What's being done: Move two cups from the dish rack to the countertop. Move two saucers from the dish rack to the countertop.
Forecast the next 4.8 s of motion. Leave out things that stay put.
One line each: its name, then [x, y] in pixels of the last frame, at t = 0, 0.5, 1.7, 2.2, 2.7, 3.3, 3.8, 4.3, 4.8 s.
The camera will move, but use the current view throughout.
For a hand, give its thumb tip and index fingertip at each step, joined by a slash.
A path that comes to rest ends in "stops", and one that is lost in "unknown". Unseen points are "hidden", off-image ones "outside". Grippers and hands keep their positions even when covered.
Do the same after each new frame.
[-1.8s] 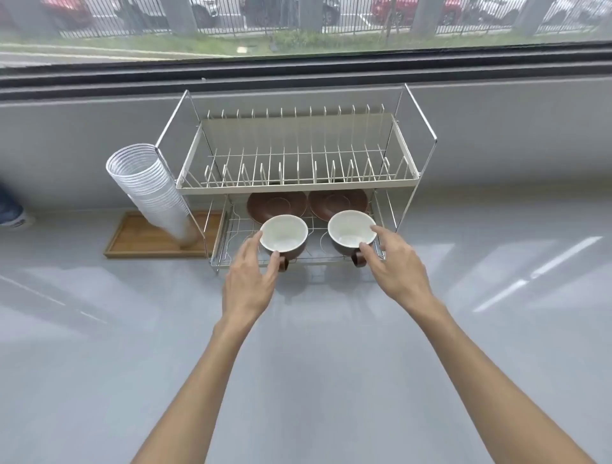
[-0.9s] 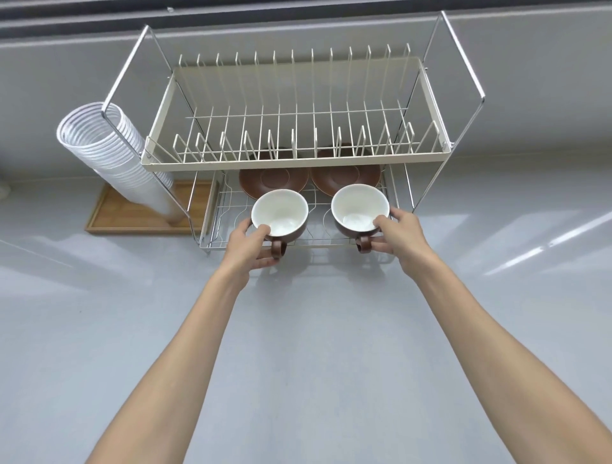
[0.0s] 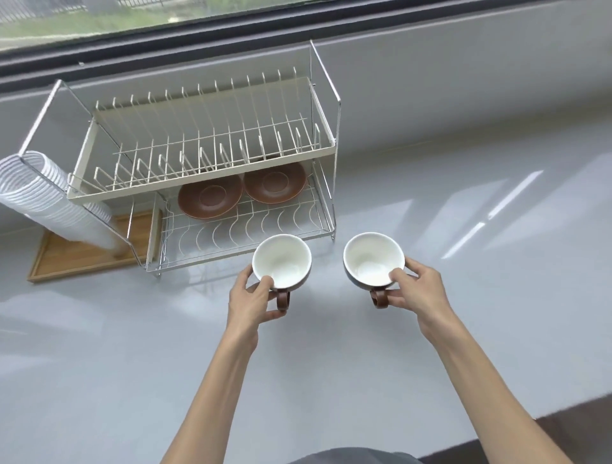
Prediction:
brown cup with white interior: [282, 263] [366, 253] [380, 238] stops
brown cup with white interior: [373, 260] [449, 259] [445, 242] stops
left hand: [269, 284]/[261, 261] [353, 271]/[344, 251] [372, 254]/[359, 236] [365, 248]/[355, 244] [319, 264]/[313, 255] [249, 242]/[240, 221] [258, 216]/[240, 194] [261, 195]/[249, 193] [259, 193]/[260, 199]
right hand: [397, 280]/[389, 256] [469, 282]/[462, 260] [460, 261]/[460, 243] [469, 252]/[469, 239] [392, 252]/[395, 238] [289, 228]/[293, 210] [279, 208]/[285, 184] [276, 178]/[291, 164] [285, 181]/[290, 182]

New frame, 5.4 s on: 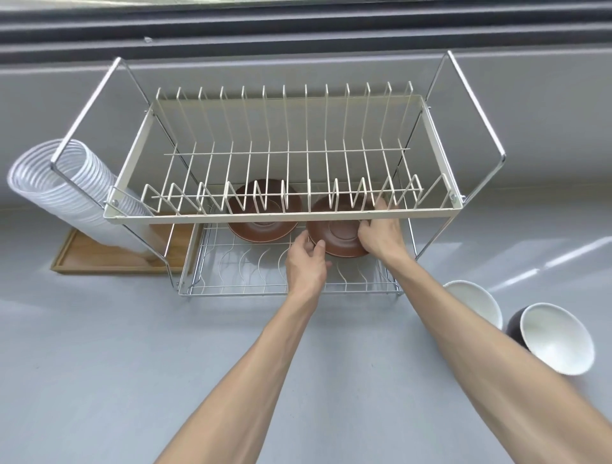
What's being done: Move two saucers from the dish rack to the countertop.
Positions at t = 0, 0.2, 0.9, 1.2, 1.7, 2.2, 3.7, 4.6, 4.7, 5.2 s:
brown saucer: [340, 226] [341, 233] [340, 305] [365, 363] [478, 446] outside outside stops
left hand: [318, 240]/[302, 229] [313, 251]/[299, 235] [300, 325]/[293, 295] [318, 381]/[313, 345] [426, 451]/[421, 411] outside/[479, 431] [376, 396]/[372, 367] [258, 253]/[250, 230] [254, 243]/[243, 222] [241, 206]/[227, 199]
right hand: [370, 226]/[368, 205] [373, 247]/[369, 226] [375, 321]/[382, 278] [401, 382]/[414, 339] outside/[540, 439] outside [439, 400]/[443, 364] [298, 252]/[306, 226] [292, 241]/[301, 220] [277, 209]/[295, 189]

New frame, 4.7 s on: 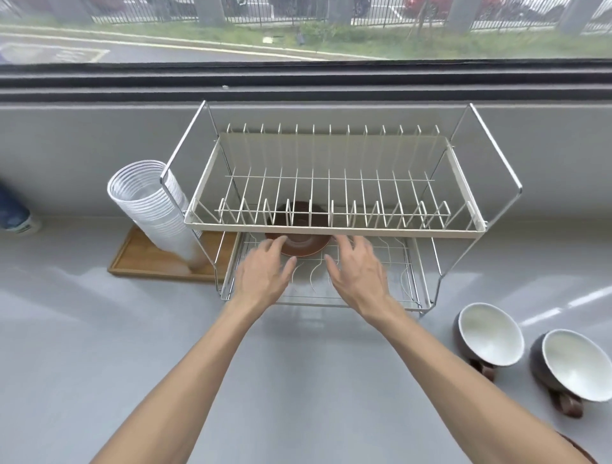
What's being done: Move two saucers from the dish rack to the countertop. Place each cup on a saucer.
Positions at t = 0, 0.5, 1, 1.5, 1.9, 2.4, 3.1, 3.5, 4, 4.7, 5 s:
brown saucer: [299, 230] [299, 230] [302, 237] [322, 274] [362, 341] [425, 433] [438, 439] [443, 439] [436, 432] stops
left hand: [294, 257]/[283, 238] [282, 224]/[268, 218] [289, 223]/[270, 218] [307, 260]/[298, 250] [354, 330]/[340, 308] [426, 422]/[415, 401] [447, 429]/[424, 400] [456, 430]/[430, 399] [452, 435]/[426, 396] [609, 389]/[572, 341] [605, 372]/[546, 334]
right hand: [328, 257]/[336, 238] [312, 228]/[328, 212] [315, 227]/[328, 218] [342, 267]/[349, 254] [393, 340]/[397, 319] [460, 442]/[462, 419] [474, 457]/[476, 432] [478, 459]/[479, 432] [504, 460]/[497, 430] outside outside

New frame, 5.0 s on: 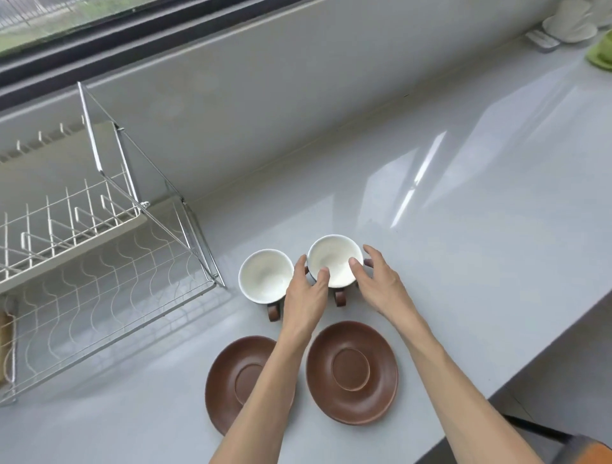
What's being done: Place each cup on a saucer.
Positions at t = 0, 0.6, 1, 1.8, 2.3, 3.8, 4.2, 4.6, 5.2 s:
brown cup with white interior: [266, 277] [266, 277] [266, 277] [266, 277] [266, 277] [266, 277] [268, 280] [259, 297] [241, 377]
brown cup with white interior: [335, 261] [341, 265] [347, 303] [354, 370] [354, 372] [351, 379] stops
left hand: [329, 265]/[305, 251] [327, 275]/[326, 258] [320, 313]/[316, 297] [325, 380]/[327, 362] [326, 379]/[326, 361] [248, 278]/[236, 266] [251, 290]/[245, 273] [239, 305]/[234, 287] [221, 382]/[215, 364]
right hand: [352, 259]/[364, 245] [360, 261]/[357, 254] [368, 303]/[364, 291] [376, 372]/[372, 357] [376, 375]/[377, 354] [271, 273]/[287, 252] [277, 271]/[287, 262] [264, 293]/[277, 279] [250, 374]/[267, 350]

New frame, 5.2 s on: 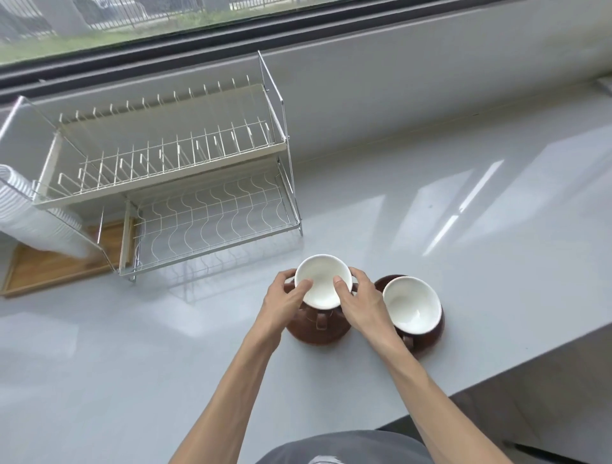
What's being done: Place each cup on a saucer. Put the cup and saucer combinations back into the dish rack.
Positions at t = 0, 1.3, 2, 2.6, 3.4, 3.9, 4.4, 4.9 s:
brown cup with white interior: [322, 283] [317, 299] [318, 300] [308, 294] [254, 232] [240, 194] [243, 189] [242, 187]
brown saucer: [318, 312] [318, 312] [318, 307] [310, 303] [260, 247] [246, 207] [250, 202] [247, 199]
left hand: [310, 280]/[303, 270] [303, 299]/[296, 287] [294, 289]/[290, 287] [284, 288]/[287, 280] [225, 231]/[229, 226] [216, 191]/[218, 188] [220, 190]/[226, 193] [224, 194]/[220, 191]
right hand: [334, 277]/[341, 272] [332, 292]/[334, 285] [341, 285]/[337, 282] [333, 278]/[325, 275] [277, 212]/[269, 223] [261, 174]/[257, 187] [266, 176]/[265, 190] [256, 187]/[260, 179]

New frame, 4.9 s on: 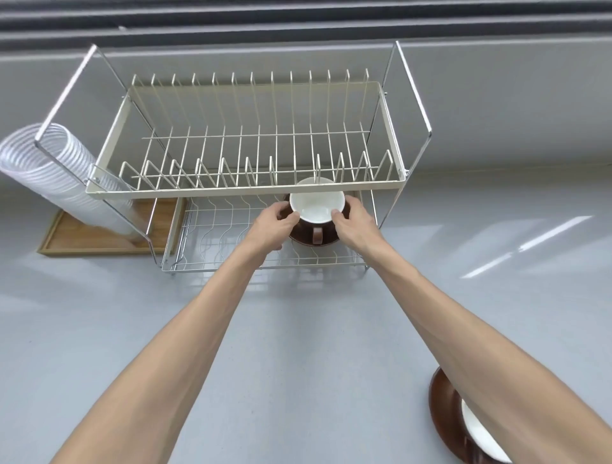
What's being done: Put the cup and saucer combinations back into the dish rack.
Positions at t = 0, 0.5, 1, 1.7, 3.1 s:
brown cup with white interior: [486, 430] [486, 430] [486, 430] [486, 430] [405, 383]
brown saucer: [461, 419] [461, 419] [461, 419] [461, 419] [394, 380]
left hand: [297, 211]/[291, 201] [322, 258]/[317, 244] [370, 339]/[365, 307] [474, 410]/[460, 364] [378, 370]/[377, 357]
right hand: [336, 210]/[340, 198] [341, 258]/[343, 239] [394, 336]/[394, 309] [523, 420]/[535, 394] [447, 374]/[428, 360]

